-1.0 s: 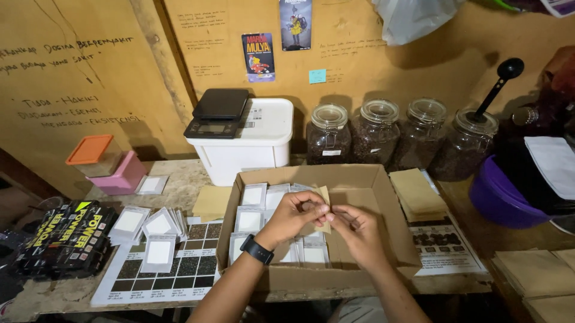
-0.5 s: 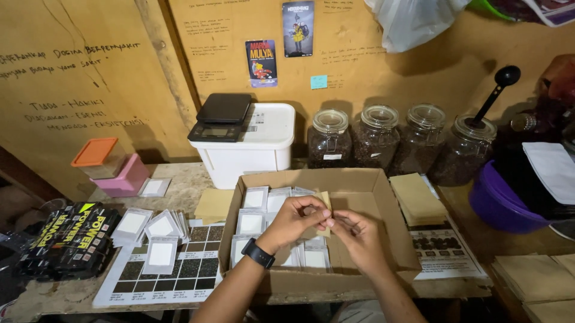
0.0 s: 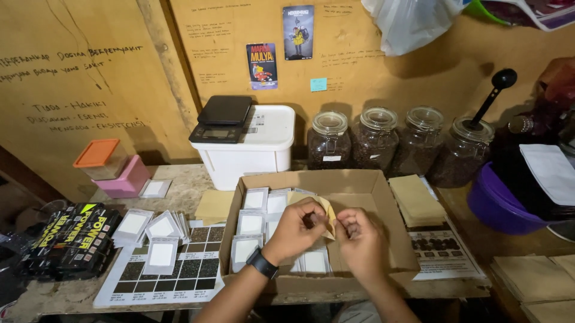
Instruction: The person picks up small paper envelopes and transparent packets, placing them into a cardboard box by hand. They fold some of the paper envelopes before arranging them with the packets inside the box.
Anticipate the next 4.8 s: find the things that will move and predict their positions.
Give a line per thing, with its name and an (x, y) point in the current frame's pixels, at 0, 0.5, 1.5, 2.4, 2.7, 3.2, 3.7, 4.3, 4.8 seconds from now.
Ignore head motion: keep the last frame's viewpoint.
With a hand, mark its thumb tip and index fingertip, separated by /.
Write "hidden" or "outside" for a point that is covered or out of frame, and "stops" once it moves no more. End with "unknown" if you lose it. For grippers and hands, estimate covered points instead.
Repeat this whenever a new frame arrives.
small brown paper envelope: (322, 212) (308, 197) (316, 201) (311, 207) (317, 205) (315, 204) (318, 205) (301, 190) (301, 192)
transparent packet with white insert: hidden (364, 240) (364, 240) (364, 240) (364, 240) (364, 240) (364, 240) (357, 239) (351, 240)
left hand: (325, 222)/(326, 224) (318, 216)/(319, 218) (306, 193)/(315, 186) (312, 205)/(306, 175) (312, 202)/(309, 173) (301, 188)/(305, 171) (307, 191)/(307, 173) (285, 173)/(281, 167) (287, 176)/(281, 170)
right hand: (339, 224)/(341, 218) (328, 226)/(327, 214) (312, 236)/(318, 212) (300, 257)/(309, 227) (300, 251)/(312, 228) (300, 246)/(316, 237) (301, 248)/(312, 221) (352, 245)/(370, 238) (359, 261)/(363, 233)

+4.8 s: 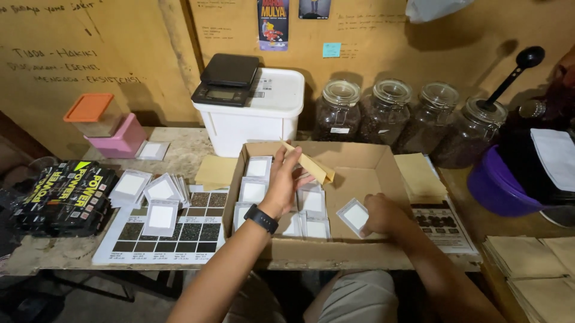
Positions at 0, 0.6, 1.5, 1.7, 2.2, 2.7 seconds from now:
transparent packet with white insert: (355, 216) (353, 217) (357, 177) (342, 179) (335, 178) (335, 175)
left hand: (299, 148)/(291, 141) (299, 150)/(290, 145) (289, 151)/(297, 152) (289, 150)/(299, 149) (294, 149)/(295, 153) (293, 147)/(295, 153)
right hand: (362, 236)/(367, 209) (363, 235)/(364, 215) (369, 189)/(368, 181) (359, 193)/(352, 182) (350, 187)/(346, 176) (351, 185)/(345, 172)

